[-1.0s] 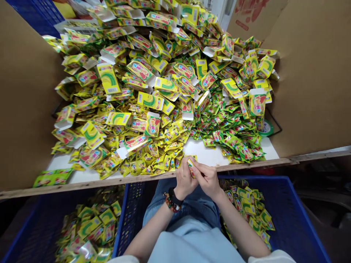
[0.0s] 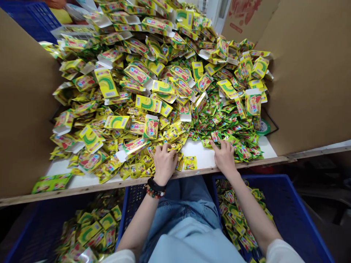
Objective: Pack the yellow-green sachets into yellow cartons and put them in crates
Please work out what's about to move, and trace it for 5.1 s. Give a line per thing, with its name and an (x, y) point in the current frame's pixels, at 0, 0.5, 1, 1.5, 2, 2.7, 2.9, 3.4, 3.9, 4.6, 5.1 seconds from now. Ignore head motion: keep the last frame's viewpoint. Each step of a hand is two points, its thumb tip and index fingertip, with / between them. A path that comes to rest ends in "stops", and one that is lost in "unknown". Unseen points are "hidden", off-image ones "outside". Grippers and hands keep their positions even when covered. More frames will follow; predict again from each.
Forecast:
yellow carton: (151, 127) (151, 127) (151, 127) (154, 126) (192, 162) (194, 169) (197, 171) (193, 169) (194, 167) (214, 182) hidden
bunch of yellow-green sachets: hidden (199, 149) (188, 156) (202, 154) (200, 157) (202, 165) hidden hidden hidden hidden hidden
left hand: (176, 153)/(175, 156) (174, 150)/(175, 152) (189, 159)/(188, 153) (160, 133)/(149, 120) (192, 165)/(189, 153) (196, 172)/(194, 160) (200, 174)/(197, 162) (197, 170)/(190, 157) (198, 171)/(192, 157) (204, 178)/(197, 159) (178, 156)/(179, 156)
right hand: (219, 153)/(212, 144) (201, 150)/(198, 148) (190, 159)/(189, 151) (205, 156)/(205, 151) (206, 156)/(199, 155) (212, 165)/(200, 165) (210, 164)/(201, 164) (197, 168)/(188, 165) (194, 167)/(190, 159) (210, 177)/(205, 174) (203, 148)/(203, 148)

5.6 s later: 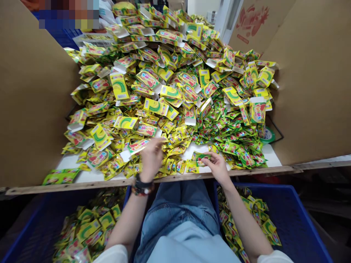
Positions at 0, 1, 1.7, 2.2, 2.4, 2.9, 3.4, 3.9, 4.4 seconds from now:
yellow carton: (126, 123) (188, 168) (198, 171) (197, 174) (194, 174) (194, 172) (196, 172) (198, 174) hidden
bunch of yellow-green sachets: (201, 158) (210, 163) (207, 167) hidden hidden hidden hidden hidden hidden
left hand: (160, 145)/(165, 140) (191, 180)/(181, 161) (200, 175)/(198, 161) (202, 178)/(196, 161) (199, 176)/(192, 160) (199, 177)/(193, 162) (200, 177)/(192, 161) (200, 178)/(197, 165) (192, 168)/(189, 158)
right hand: (202, 159)/(203, 154) (212, 161)/(214, 157) (213, 164)/(204, 164) (200, 168)/(193, 165) (199, 174)/(194, 161) (192, 175)/(191, 165) (195, 168)/(192, 161) (196, 173)/(192, 165) (223, 184)/(218, 177)

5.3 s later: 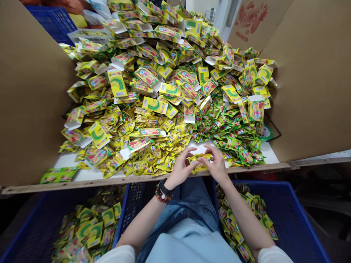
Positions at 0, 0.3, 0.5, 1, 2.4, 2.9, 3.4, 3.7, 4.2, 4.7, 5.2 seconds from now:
yellow carton: (149, 133) (149, 133) (150, 132) (193, 159) (196, 165) (193, 166) (192, 164) hidden hidden hidden hidden
bunch of yellow-green sachets: (200, 159) (209, 163) (209, 162) (205, 155) hidden hidden hidden hidden hidden hidden hidden
bunch of yellow-green sachets: hidden hidden hidden hidden hidden hidden hidden hidden (196, 134) (201, 151) (197, 150)
left hand: (201, 162)/(198, 150) (169, 142)/(169, 135) (157, 138)/(152, 128) (194, 167)/(194, 151) (202, 168)/(195, 156) (200, 171)/(194, 157) (197, 169)/(194, 156) (181, 164)/(180, 158) (178, 142)/(178, 139) (185, 146)/(189, 146) (196, 149)/(189, 146)
right hand: (199, 158)/(199, 151) (208, 160)/(208, 158) (211, 158)/(211, 156) (211, 154)/(208, 152) (207, 161)/(208, 147) (191, 170)/(190, 159) (191, 171)/(187, 158) (228, 177)/(224, 173) (193, 139)/(192, 137) (206, 147)/(201, 147) (204, 146)/(200, 149)

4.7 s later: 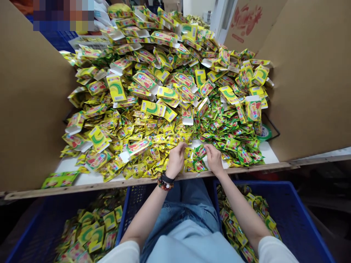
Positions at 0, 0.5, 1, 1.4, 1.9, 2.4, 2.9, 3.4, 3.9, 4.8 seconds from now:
yellow carton: (188, 115) (188, 115) (188, 115) (188, 116) (198, 154) (201, 162) (197, 167) stops
bunch of yellow-green sachets: (200, 152) (196, 152) (213, 151) (215, 154) (217, 154) (203, 158) hidden hidden hidden hidden
left hand: (183, 148)/(187, 147) (194, 151)/(188, 148) (189, 132)/(196, 125) (185, 123)/(194, 121) (201, 163)/(202, 144) (205, 168)/(203, 149) (202, 170)/(200, 158) (199, 166)/(198, 157) (203, 168)/(198, 156) (200, 169)/(195, 157)
right hand: (205, 148)/(200, 149) (203, 148)/(199, 150) (212, 149)/(212, 147) (213, 153)/(213, 149) (220, 151)/(217, 147) (204, 155)/(198, 155) (201, 159)/(202, 158) (200, 159)/(198, 156) (201, 157)/(198, 158) (200, 163)/(206, 149)

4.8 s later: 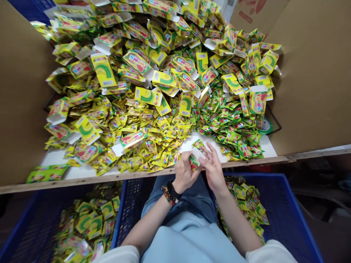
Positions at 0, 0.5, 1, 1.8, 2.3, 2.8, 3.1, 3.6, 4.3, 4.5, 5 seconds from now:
yellow carton: (148, 96) (148, 96) (148, 96) (148, 96) (148, 96) (148, 96) (146, 95) (179, 113) (197, 161) (198, 165) (195, 162)
bunch of yellow-green sachets: hidden hidden hidden (198, 146) (196, 146) (197, 143) (207, 146) (210, 145) (207, 158) (207, 163) hidden
left hand: (199, 164)/(193, 151) (198, 167)/(193, 154) (195, 164)/(194, 151) (180, 136)/(180, 132) (185, 141)/(187, 140) (192, 143)/(192, 143) (148, 106)/(152, 94) (177, 120)/(173, 105) (199, 168)/(200, 154) (200, 170)/(201, 156) (199, 166)/(197, 153)
right hand: (199, 158)/(205, 143) (194, 160)/(189, 153) (192, 161)/(189, 152) (212, 158)/(209, 153) (196, 148)/(196, 140) (199, 148)/(197, 141) (210, 147)/(210, 142) (218, 145)/(218, 142) (212, 156)/(202, 155) (212, 158)/(199, 157) (199, 158)/(193, 154)

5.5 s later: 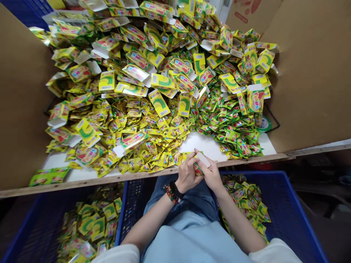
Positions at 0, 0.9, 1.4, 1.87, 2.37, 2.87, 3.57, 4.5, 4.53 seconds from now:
bunch of yellow-green sachets: hidden (199, 157) (203, 158) (198, 156) (190, 153) (195, 161) (197, 163) (203, 149) (203, 149)
left hand: (202, 170)/(198, 157) (186, 168)/(181, 157) (159, 158)/(161, 153) (174, 150)/(175, 149) (177, 151)/(171, 144) unknown
right hand: (196, 161)/(192, 150) (217, 171)/(212, 165) (202, 156)/(199, 156) (194, 153)/(193, 151) (191, 153)/(188, 150) (191, 167)/(185, 147) (186, 151)/(196, 157) (203, 148)/(204, 142) (204, 148)/(204, 143)

